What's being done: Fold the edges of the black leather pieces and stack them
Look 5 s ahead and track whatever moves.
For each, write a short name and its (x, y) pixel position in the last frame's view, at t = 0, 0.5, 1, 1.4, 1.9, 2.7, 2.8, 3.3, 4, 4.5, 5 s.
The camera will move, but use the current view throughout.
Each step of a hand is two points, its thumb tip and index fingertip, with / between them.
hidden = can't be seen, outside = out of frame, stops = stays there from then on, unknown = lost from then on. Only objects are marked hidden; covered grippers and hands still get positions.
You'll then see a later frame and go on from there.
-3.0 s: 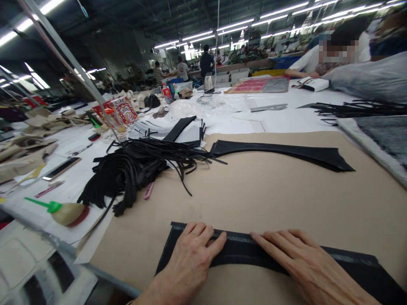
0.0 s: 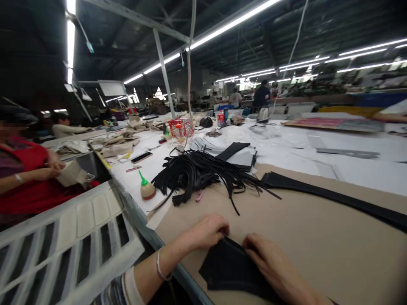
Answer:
black arched leather piece: (254, 280) outside (314, 298) (310, 300) (305, 300) (249, 272) (256, 279) outside (307, 304) outside outside
left hand: (222, 234)/(228, 237) (219, 233)/(226, 240) (219, 235)/(224, 243) (221, 247)/(225, 245) (226, 252)/(239, 251) (231, 263)/(242, 253) (230, 261)/(243, 253) (230, 263)/(249, 256) (248, 272)/(265, 266) (252, 278)/(279, 274) outside/(303, 295)
right hand: (248, 247)/(244, 251) (254, 254)/(244, 255) (253, 256)/(241, 258) (251, 262)/(241, 261) (247, 263)/(239, 260) (267, 266)/(249, 259) (269, 268)/(253, 267) (276, 282)/(263, 271) (279, 284)/(275, 280) (305, 302)/(296, 295) unknown

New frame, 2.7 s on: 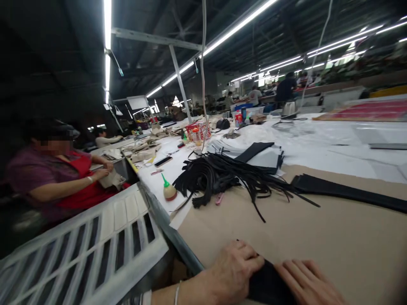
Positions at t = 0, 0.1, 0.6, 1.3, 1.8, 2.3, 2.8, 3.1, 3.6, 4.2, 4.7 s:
black arched leather piece: (275, 286) (283, 295) outside outside outside outside outside outside outside outside outside
left hand: (252, 273)/(264, 264) (251, 271)/(266, 264) (251, 273)/(274, 268) (272, 286)/(294, 281) (279, 294)/(313, 293) outside outside outside outside outside outside
right hand: (297, 281)/(273, 271) (299, 284)/(279, 281) (309, 302)/(291, 287) (314, 304)/(308, 300) outside unknown

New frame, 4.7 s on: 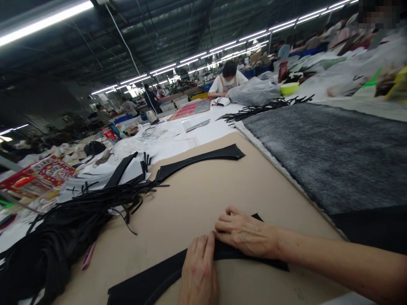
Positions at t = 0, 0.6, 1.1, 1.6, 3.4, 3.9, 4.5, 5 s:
black arched leather piece: (194, 254) (187, 259) (196, 255) (199, 253) (180, 264) (191, 205) (199, 159) (198, 156)
left hand: (207, 254)/(216, 233) (209, 251)/(221, 230) (227, 242)/(234, 226) (234, 239)/(238, 223) (106, 296)/(108, 282) unknown
right hand: (224, 238)/(224, 240) (238, 229)/(232, 229) (241, 230)/(236, 230) (254, 219)/(249, 220) unknown

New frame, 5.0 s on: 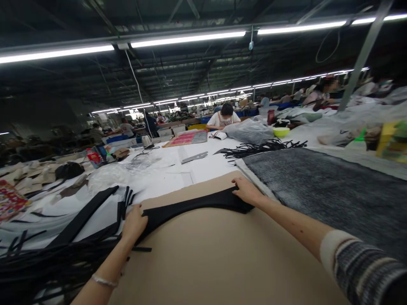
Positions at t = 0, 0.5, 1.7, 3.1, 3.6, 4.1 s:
right hand: (231, 188)/(232, 182) outside outside unknown

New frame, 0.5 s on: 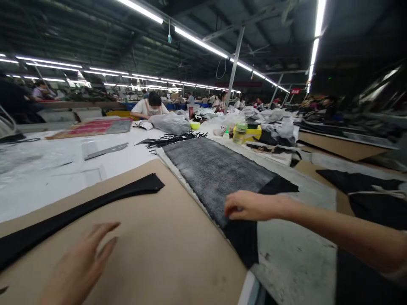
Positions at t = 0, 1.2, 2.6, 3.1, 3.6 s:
black arched leather piece: (261, 192) (276, 198) (279, 179) (268, 207) outside
right hand: (230, 217)/(223, 219) (255, 222)/(250, 227) (386, 147)/(373, 155) unknown

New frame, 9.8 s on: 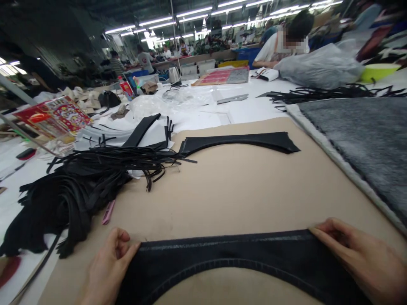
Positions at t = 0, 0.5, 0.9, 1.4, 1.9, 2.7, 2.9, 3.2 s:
black arched leather piece: (226, 252) (235, 252) (234, 251) (220, 255) stops
left hand: (141, 240)/(129, 243) (201, 258)/(221, 244) (202, 256)/(223, 240) (207, 263)/(219, 246) (207, 271)/(216, 248) (209, 277)/(215, 248) stops
right hand: (313, 230)/(320, 238) (317, 231)/(321, 234) (328, 230)/(326, 232) (244, 252)/(222, 247) (221, 240)/(224, 250) (225, 241)/(221, 251) (224, 240)/(221, 249) (218, 239)/(216, 248)

